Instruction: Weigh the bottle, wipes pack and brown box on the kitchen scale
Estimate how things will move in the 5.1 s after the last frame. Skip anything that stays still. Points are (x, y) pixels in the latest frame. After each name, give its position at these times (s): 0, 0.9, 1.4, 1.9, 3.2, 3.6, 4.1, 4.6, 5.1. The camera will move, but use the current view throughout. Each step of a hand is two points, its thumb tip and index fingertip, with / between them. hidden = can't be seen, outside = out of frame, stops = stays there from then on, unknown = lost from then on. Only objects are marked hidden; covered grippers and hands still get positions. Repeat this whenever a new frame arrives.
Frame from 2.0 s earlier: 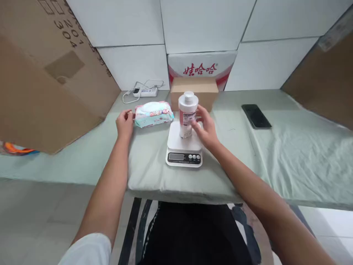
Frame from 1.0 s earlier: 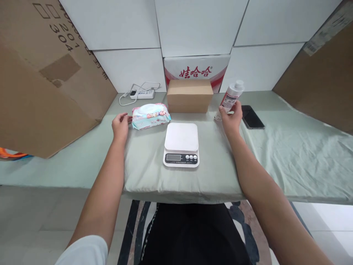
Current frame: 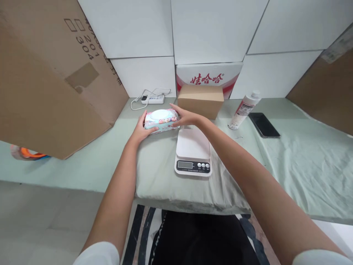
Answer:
teal and white wipes pack: (162, 120) (193, 137) (195, 137) (196, 137) (178, 124) (158, 114) (161, 114) stops
left hand: (159, 129)/(147, 111) (182, 151)/(177, 119) (183, 149)/(179, 120) (178, 149)/(177, 121) (167, 136)/(160, 109) (156, 125)/(143, 107) (153, 125)/(145, 109) (159, 122)/(149, 109) (187, 107)/(183, 94)
right hand: (172, 129)/(168, 106) (198, 151)/(204, 127) (199, 150)/(204, 126) (203, 150)/(206, 126) (189, 133)/(189, 108) (165, 116)/(159, 103) (209, 97)/(211, 88) (213, 104)/(225, 95) (218, 102)/(228, 89)

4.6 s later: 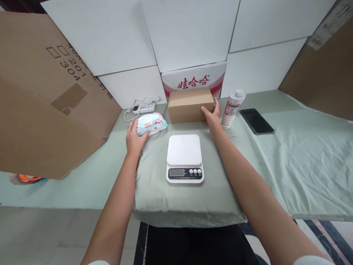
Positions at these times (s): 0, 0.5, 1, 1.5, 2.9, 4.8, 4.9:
small brown cardboard box: (191, 105) (192, 104) (185, 127) (189, 135) (188, 136) (189, 105) (189, 105)
left hand: (149, 131)/(139, 120) (176, 113)/(170, 101) (161, 156)/(139, 135) (165, 164)/(152, 142) (163, 163)/(149, 142) (165, 114)/(159, 101) (150, 114)/(143, 103)
right hand: (201, 107)/(213, 96) (205, 105)/(214, 91) (202, 149)/(226, 112) (203, 156)/(224, 130) (215, 152)/(225, 128) (203, 92)/(211, 77) (222, 87)/(232, 65)

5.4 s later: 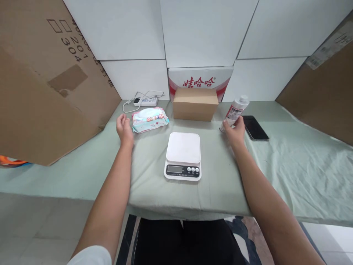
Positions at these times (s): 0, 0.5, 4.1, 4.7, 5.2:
white bottle with pink label: (234, 113) (198, 124) (232, 112) stops
right hand: (222, 119)/(230, 116) (187, 137)/(192, 127) (229, 119)/(224, 126) (154, 129)/(146, 106) (148, 128)/(148, 114)

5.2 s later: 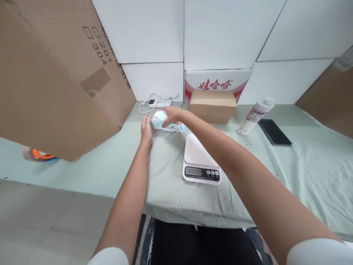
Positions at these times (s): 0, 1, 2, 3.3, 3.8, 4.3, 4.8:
teal and white wipes pack: (167, 122) (204, 136) (204, 142) (199, 143) (219, 128) (191, 122) (173, 119)
right hand: (164, 129)/(164, 116) (199, 138)/(198, 121) (201, 147)/(193, 127) (194, 155)/(182, 129) (203, 121)/(198, 116) unknown

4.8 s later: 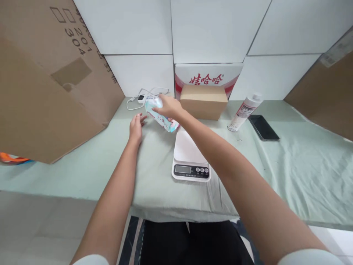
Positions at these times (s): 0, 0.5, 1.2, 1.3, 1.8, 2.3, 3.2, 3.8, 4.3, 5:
small brown cardboard box: (203, 102) (203, 102) (203, 102) (203, 102) (203, 102) (200, 94) (199, 132) stops
left hand: (138, 112)/(143, 113) (153, 119)/(145, 111) (151, 118)/(141, 111) (151, 118)/(141, 111) (177, 107)/(175, 98) (167, 117)/(158, 94) (163, 154)/(157, 137) (154, 152)/(135, 134) (153, 146)/(154, 135) (152, 147)/(154, 140)
right hand: (153, 108)/(159, 99) (168, 126)/(165, 106) (171, 120)/(170, 106) (182, 109)/(184, 98) (224, 100)/(229, 97) (224, 107)/(242, 83) (225, 148)/(233, 129) (247, 143)/(244, 126) (250, 131)/(235, 133) (248, 130)/(235, 130)

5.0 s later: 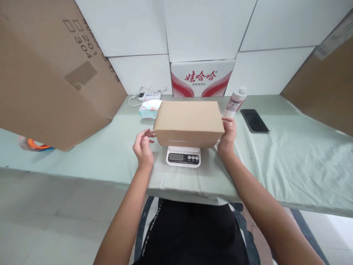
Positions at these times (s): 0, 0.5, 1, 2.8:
small brown cardboard box: (189, 124) (189, 124) (189, 124) (197, 96)
left hand: (146, 136)/(149, 131) (146, 137)/(149, 138) (150, 137)/(151, 142) (177, 103)/(176, 96)
right hand: (229, 120)/(221, 122) (228, 119)/(220, 123) (228, 119)/(220, 123) (217, 95)/(220, 88)

